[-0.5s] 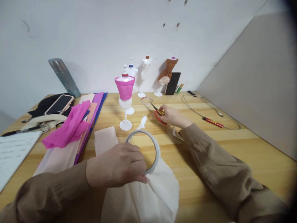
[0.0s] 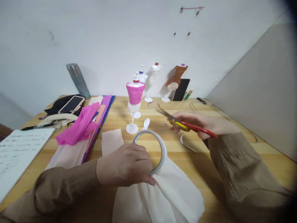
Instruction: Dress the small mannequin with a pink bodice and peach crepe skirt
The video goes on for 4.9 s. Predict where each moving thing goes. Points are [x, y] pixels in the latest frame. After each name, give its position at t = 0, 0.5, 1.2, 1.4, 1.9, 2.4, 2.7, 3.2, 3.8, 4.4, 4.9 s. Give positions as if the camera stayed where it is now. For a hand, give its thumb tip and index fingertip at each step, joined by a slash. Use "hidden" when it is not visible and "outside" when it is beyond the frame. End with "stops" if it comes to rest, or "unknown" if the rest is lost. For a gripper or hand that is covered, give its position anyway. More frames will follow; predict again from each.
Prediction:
roll of white double-sided tape: [149, 152] [150, 152] [153, 157] [151, 155] [138, 158] [131, 141] [131, 140] [132, 141] [134, 142] [135, 135] [134, 136]
gathered peach crepe skirt: [158, 198] [159, 197] [157, 199] [150, 200] [130, 204] [134, 185] [134, 183] [133, 183] [133, 185] [140, 176] [142, 181]
red and yellow scissors: [182, 125] [173, 137] [166, 138] [171, 135] [155, 126] [150, 126] stops
white strip of tape backing: [147, 124] [145, 125] [143, 133] [143, 146] [143, 146] [170, 139] [181, 137] [179, 134] [166, 133] hidden hidden
left hand: [161, 187]/[141, 178] [162, 186]/[140, 177] [162, 192]/[145, 181] [159, 188]/[141, 180] [136, 187]/[126, 183] [133, 164]/[116, 157] [134, 161]/[118, 153] [136, 162]/[119, 154] [137, 164]/[121, 155] [141, 155]/[123, 148] [141, 154]/[123, 146]
right hand: [192, 136]/[168, 120] [191, 142]/[163, 137] [173, 147]/[162, 142] [172, 145]/[171, 141] [158, 128]/[155, 125] [148, 146]/[151, 151] [183, 126]/[179, 129] [181, 133]/[177, 132] [173, 128]/[170, 128] [150, 142]/[153, 144] [146, 145]/[150, 146]

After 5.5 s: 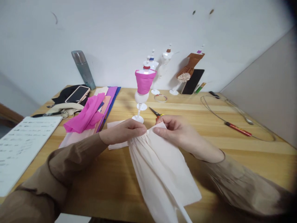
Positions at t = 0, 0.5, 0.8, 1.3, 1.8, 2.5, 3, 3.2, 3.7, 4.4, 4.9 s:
roll of white double-sided tape: [146, 126] [149, 126] [152, 125] [152, 126] [153, 128] [151, 127] [149, 124] stops
gathered peach crepe skirt: [160, 170] [164, 165] [166, 165] [164, 166] [170, 173] [166, 167] [159, 161] [158, 160] [158, 162] [154, 161] [156, 159]
left hand: [151, 131]/[134, 135] [152, 133]/[142, 139] [152, 133]/[144, 140] [151, 130]/[142, 139] [153, 134]/[144, 141] [154, 137]/[144, 142] [152, 135]/[142, 139] [152, 134]/[141, 139] [152, 135]/[142, 139] [153, 137]/[143, 141] [150, 133]/[142, 137]
right hand: [152, 131]/[158, 132] [153, 134]/[155, 135] [156, 134]/[157, 135] [157, 135]/[159, 140] [156, 133]/[165, 137] [156, 134]/[167, 136] [156, 131]/[166, 135] [158, 128]/[167, 134] [157, 132]/[162, 140] [155, 133]/[163, 139] [159, 128]/[158, 135]

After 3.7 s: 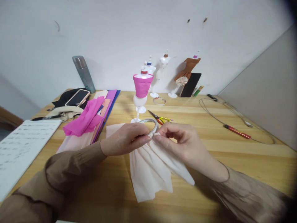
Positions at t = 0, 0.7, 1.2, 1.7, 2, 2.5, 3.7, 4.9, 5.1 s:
roll of white double-sided tape: [148, 128] [146, 127] [147, 126] [146, 126] [146, 125] [146, 125] [145, 117] [101, 123] [103, 128]
gathered peach crepe skirt: [155, 165] [152, 164] [154, 162] [154, 163] [153, 163] [152, 164] [158, 163] [71, 184] [74, 190]
rectangular peach crepe sheet: [114, 129] [114, 129] [114, 129] [114, 129] [114, 129] [114, 129] [114, 129] [114, 129] [116, 139]
left hand: [150, 138]/[140, 142] [150, 140]/[141, 144] [148, 136]/[140, 140] [148, 135]/[139, 139] [149, 135]/[140, 140] [149, 136]/[138, 140] [141, 124]/[130, 130] [80, 121]/[72, 126] [94, 133]/[79, 135]
right hand: [155, 135]/[160, 143] [152, 136]/[161, 142] [156, 131]/[156, 138] [156, 133]/[160, 137] [156, 131]/[159, 137] [159, 133]/[157, 138] [165, 130]/[165, 137] [147, 137]/[143, 138] [134, 163]/[121, 155]

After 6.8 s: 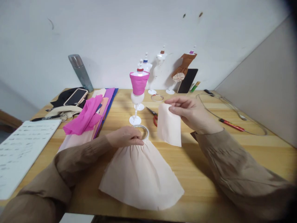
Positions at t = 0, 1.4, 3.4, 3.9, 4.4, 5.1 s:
roll of white double-sided tape: [140, 134] hidden hidden [139, 135] [140, 135] [145, 116]
gathered peach crepe skirt: [141, 175] [139, 178] [139, 178] [140, 179] [133, 180] [135, 150]
rectangular peach crepe sheet: [169, 126] [144, 124] [162, 151] [224, 164] [187, 156] [188, 160]
left hand: [143, 143]/[136, 143] [138, 120]/[132, 129] [150, 142]/[150, 132] [141, 147]/[139, 146] [136, 142]/[131, 145] [131, 108]/[133, 112]
right hand: [168, 109]/[166, 102] [158, 114]/[157, 116] [160, 133]/[150, 111] [212, 132]/[202, 131] [163, 126]/[162, 126] [161, 122]/[152, 124]

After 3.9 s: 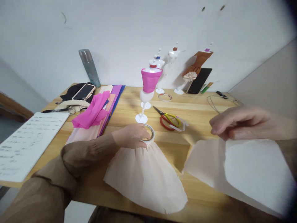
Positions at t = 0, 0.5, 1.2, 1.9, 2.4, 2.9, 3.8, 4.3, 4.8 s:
roll of white double-sided tape: [145, 133] [147, 133] [154, 115] [155, 116] [158, 112] [158, 113] [154, 126] [148, 126] [141, 120]
gathered peach crepe skirt: [145, 177] [141, 177] [144, 147] [152, 149] [152, 145] [151, 143] [148, 172] [143, 170] [137, 167]
rectangular peach crepe sheet: [239, 170] [196, 158] [199, 162] [199, 162] [199, 162] [199, 162] [199, 162] [199, 162] hidden
left hand: [147, 146]/[145, 144] [143, 140]/[138, 142] [140, 105]/[141, 109] [142, 117]/[142, 113] [144, 116]/[140, 115] [141, 114]/[140, 113] [156, 132]/[152, 137] [148, 131]/[139, 135] [140, 123]/[132, 129]
right hand: [228, 136]/[216, 134] [171, 126]/[170, 125] [170, 121]/[160, 123] [174, 120]/[162, 120] [175, 118]/[164, 118] [175, 118]/[164, 119] [165, 128]/[153, 124] [174, 122]/[165, 115] unknown

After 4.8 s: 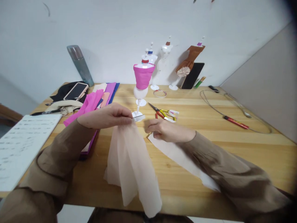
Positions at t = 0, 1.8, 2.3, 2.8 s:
roll of white double-sided tape: [136, 118] [133, 133] stops
gathered peach crepe skirt: [132, 166] [125, 171] stops
rectangular peach crepe sheet: hidden [184, 118] [195, 119] [156, 116]
left hand: [134, 121]/[126, 128] [145, 128]/[145, 130] [144, 136]/[142, 133] unknown

